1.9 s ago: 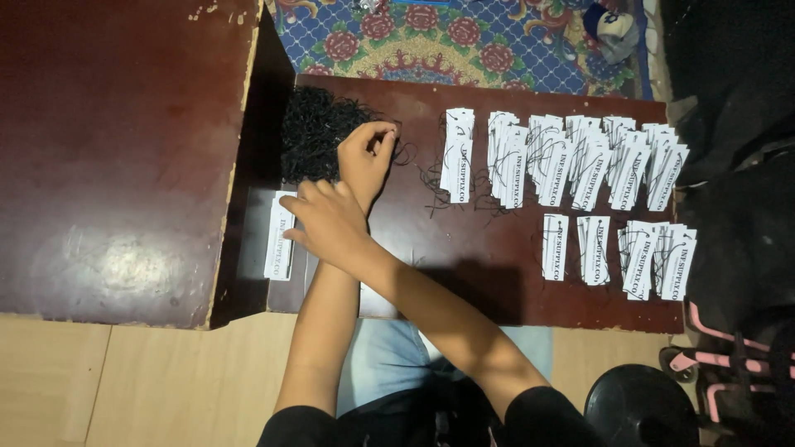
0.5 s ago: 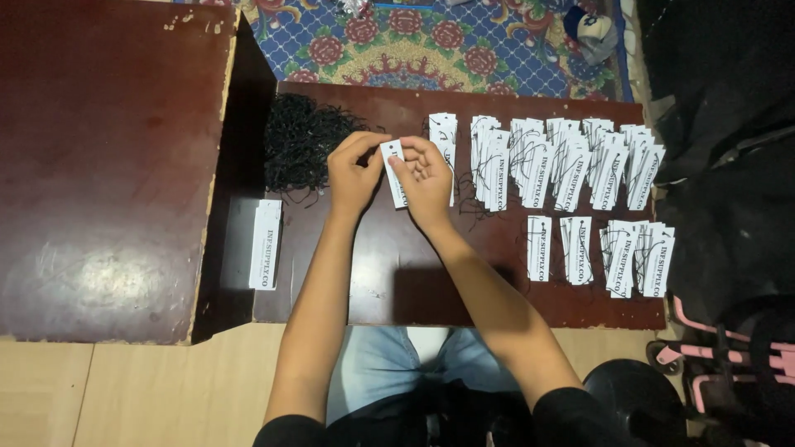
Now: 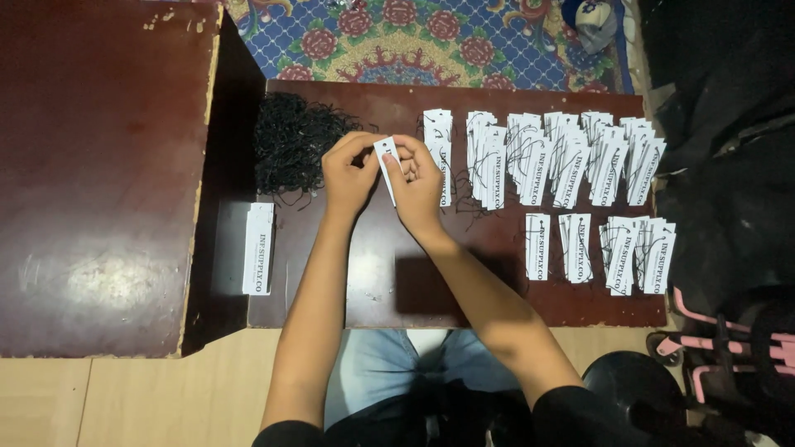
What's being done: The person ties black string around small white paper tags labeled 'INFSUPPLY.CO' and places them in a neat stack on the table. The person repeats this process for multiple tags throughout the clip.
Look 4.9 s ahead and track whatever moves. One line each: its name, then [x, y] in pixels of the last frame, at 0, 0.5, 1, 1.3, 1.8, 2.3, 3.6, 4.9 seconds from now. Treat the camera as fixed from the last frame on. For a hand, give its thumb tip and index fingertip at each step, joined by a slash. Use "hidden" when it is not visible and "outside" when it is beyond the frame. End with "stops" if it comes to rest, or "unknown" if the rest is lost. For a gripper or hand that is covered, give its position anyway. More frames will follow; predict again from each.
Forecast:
white paper tag: [390, 170] [396, 163] [404, 161] [402, 166] [401, 164] [402, 153] [391, 184] [564, 272]
black string: [378, 139] [382, 140] [388, 143] [388, 144] [387, 140] [396, 145] [385, 172] [549, 275]
right hand: [389, 155]/[394, 140] [396, 154]/[398, 138] [401, 153]/[405, 137] [393, 155]/[393, 140] [395, 155]/[399, 141] [401, 154]/[408, 145] [398, 178]/[394, 188] [575, 271]/[590, 270]

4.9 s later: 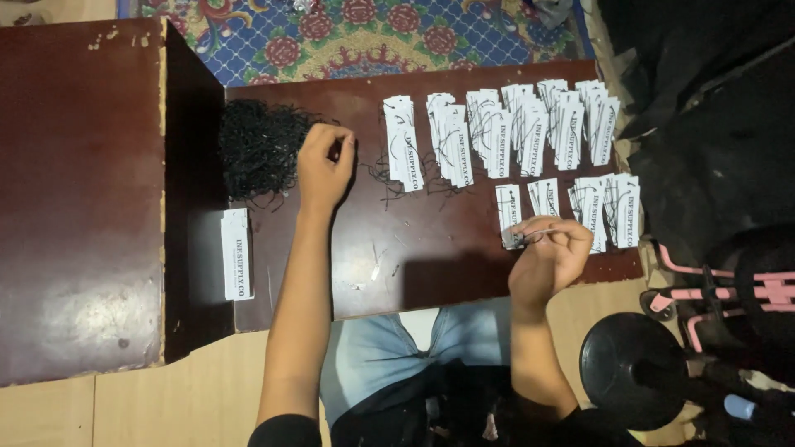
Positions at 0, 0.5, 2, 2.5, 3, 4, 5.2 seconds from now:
white paper tag: [532, 235] [522, 218] [512, 213] stops
black string: [518, 240] [515, 211] hidden hidden hidden hidden hidden
left hand: [350, 136]/[353, 139] [344, 134]/[347, 136] [311, 127]/[314, 124] [299, 122]/[305, 118] [305, 125]/[309, 119] [308, 149]/[320, 135] [314, 137]/[319, 131]
right hand: [540, 231]/[555, 229] [525, 209]/[537, 193] [416, 193]/[420, 180] [341, 177]/[341, 152] [349, 178]/[345, 166] [331, 172]/[331, 171] [338, 169]/[324, 146]

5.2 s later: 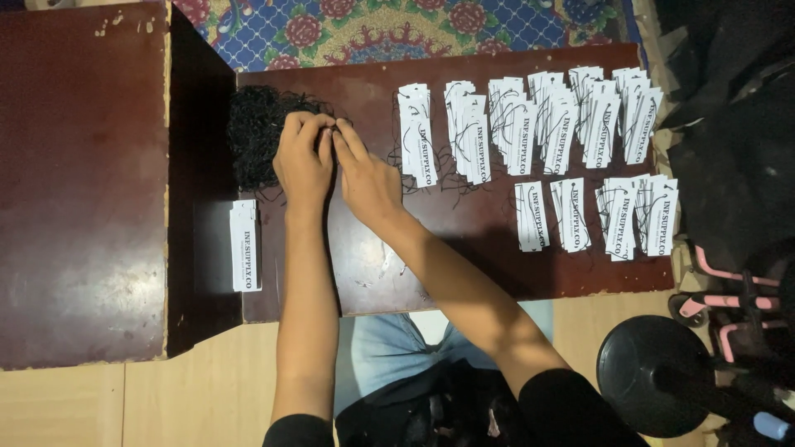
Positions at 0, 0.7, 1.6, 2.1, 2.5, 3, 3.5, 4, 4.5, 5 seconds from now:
black string: [334, 125] [340, 126] [357, 110] [368, 112] [339, 132] [332, 136] [334, 137] [340, 141] [358, 131] [360, 134]
left hand: [325, 128]/[331, 122] [331, 133]/[337, 124] [326, 126]/[330, 120] [328, 127]/[332, 146] [316, 123]/[323, 140] [314, 118]/[318, 150] [328, 119]/[325, 154] [326, 119]/[326, 115] [354, 135]/[356, 129] [355, 139]/[358, 132]
right hand: [349, 162]/[335, 138] [344, 159]/[339, 134] [369, 142]/[376, 109] [390, 132]/[404, 96] [424, 115]/[445, 86] [344, 148]/[348, 156] [335, 157]/[331, 137] [346, 148]/[340, 151] [366, 133]/[356, 133] [367, 138]/[357, 142]

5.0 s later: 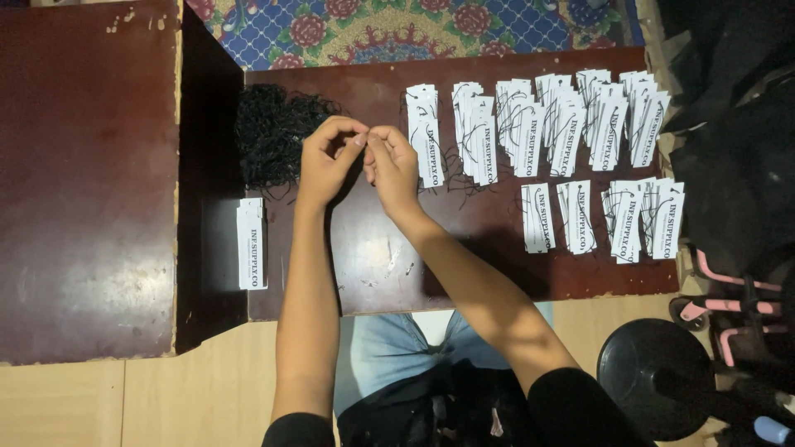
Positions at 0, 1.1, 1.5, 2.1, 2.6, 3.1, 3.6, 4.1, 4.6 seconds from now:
white paper tag: [252, 246] [252, 246] [252, 250] [266, 222] [367, 153] [369, 151] [372, 148] [373, 136] [373, 133]
black string: [368, 132] [360, 115] [352, 113] [350, 108] [356, 108] [362, 113] [362, 115] stops
left hand: [363, 136]/[366, 130] [358, 117]/[358, 117] [344, 111]/[346, 111] [348, 107]/[350, 107] [344, 107]/[348, 108] [355, 120]/[360, 106] [367, 121]/[367, 110] [358, 123]/[349, 103] [354, 116]/[358, 117]
right hand: [374, 135]/[364, 140] [301, 194]/[294, 190] [246, 249]/[253, 218] [260, 211]/[252, 181] [368, 129]/[369, 105] [365, 132]/[370, 112] [372, 128]/[375, 108] [376, 129]/[373, 107] [374, 130]/[366, 113]

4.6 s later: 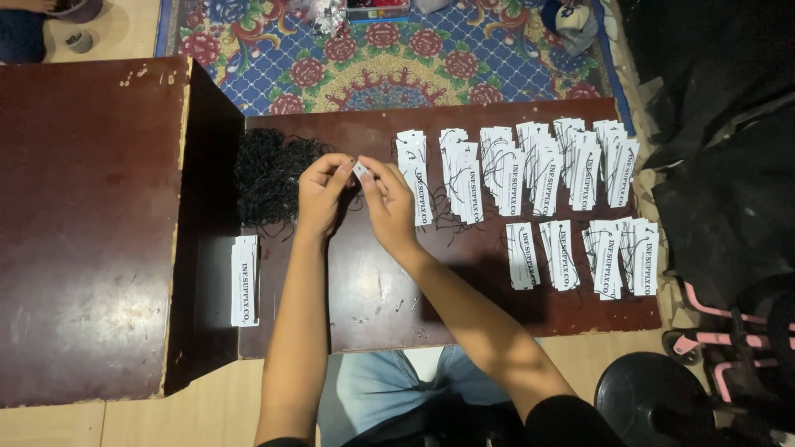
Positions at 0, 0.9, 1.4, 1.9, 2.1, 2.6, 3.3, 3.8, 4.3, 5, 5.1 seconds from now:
white paper tag: [366, 178] [375, 183] [366, 182] [375, 185] [367, 192] [360, 183] [336, 176] [338, 174] [346, 175] [358, 179] [359, 179]
black string: [354, 164] [357, 170] [359, 174] [370, 175] [366, 171] [348, 187] [328, 184] [332, 181] [341, 179] stops
left hand: [348, 162]/[352, 162] [361, 170]/[362, 165] [362, 172]/[363, 169] [372, 179]/[374, 175] [357, 168]/[363, 167] [343, 157]/[347, 157] [317, 153]/[322, 151] [314, 153]/[317, 149] [334, 157]/[329, 153] [330, 162]/[344, 164] [319, 159]/[342, 166]
right hand: [367, 176]/[360, 160] [362, 177]/[364, 162] [366, 175]/[364, 172] [379, 175]/[376, 178] [376, 177]/[373, 185] [348, 224]/[344, 229] [339, 218]/[344, 228] [349, 209]/[345, 215] [352, 197]/[353, 195] [351, 190]/[358, 190] [354, 190]/[359, 188]

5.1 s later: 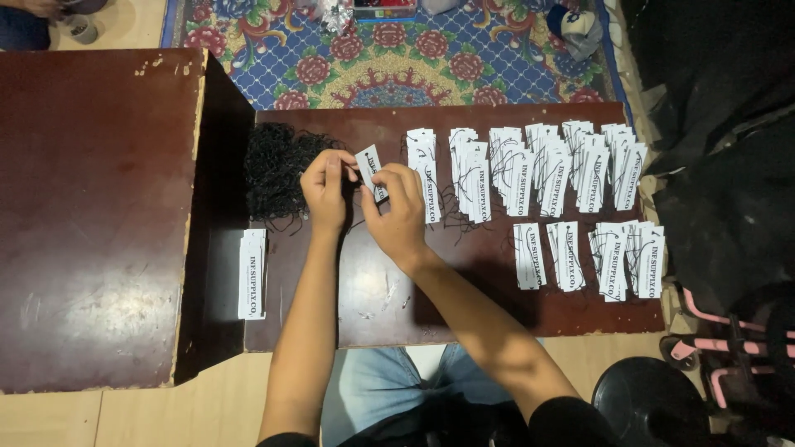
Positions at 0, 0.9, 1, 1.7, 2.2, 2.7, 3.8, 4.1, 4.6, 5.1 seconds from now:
white paper tag: [373, 175] [531, 218] [564, 227] [533, 254] stops
black string: [356, 175] [528, 225] [560, 234] [531, 246] [525, 252] stops
left hand: [332, 154]/[355, 163] [360, 146]/[367, 162] [361, 145]/[368, 163] [361, 145]/[369, 163] [325, 141]/[335, 151] [286, 139]/[303, 148] [270, 144]/[293, 151] [269, 143]/[293, 152] [270, 143]/[295, 152] [276, 141]/[297, 150]
right hand: [367, 186]/[372, 184] [512, 243]/[522, 244] [549, 247]/[561, 247] [522, 261]/[537, 265] [404, 233]/[412, 228] [344, 192]/[342, 182] [341, 198]/[325, 189] [337, 197]/[326, 194] [331, 191]/[332, 192] [334, 187]/[335, 189]

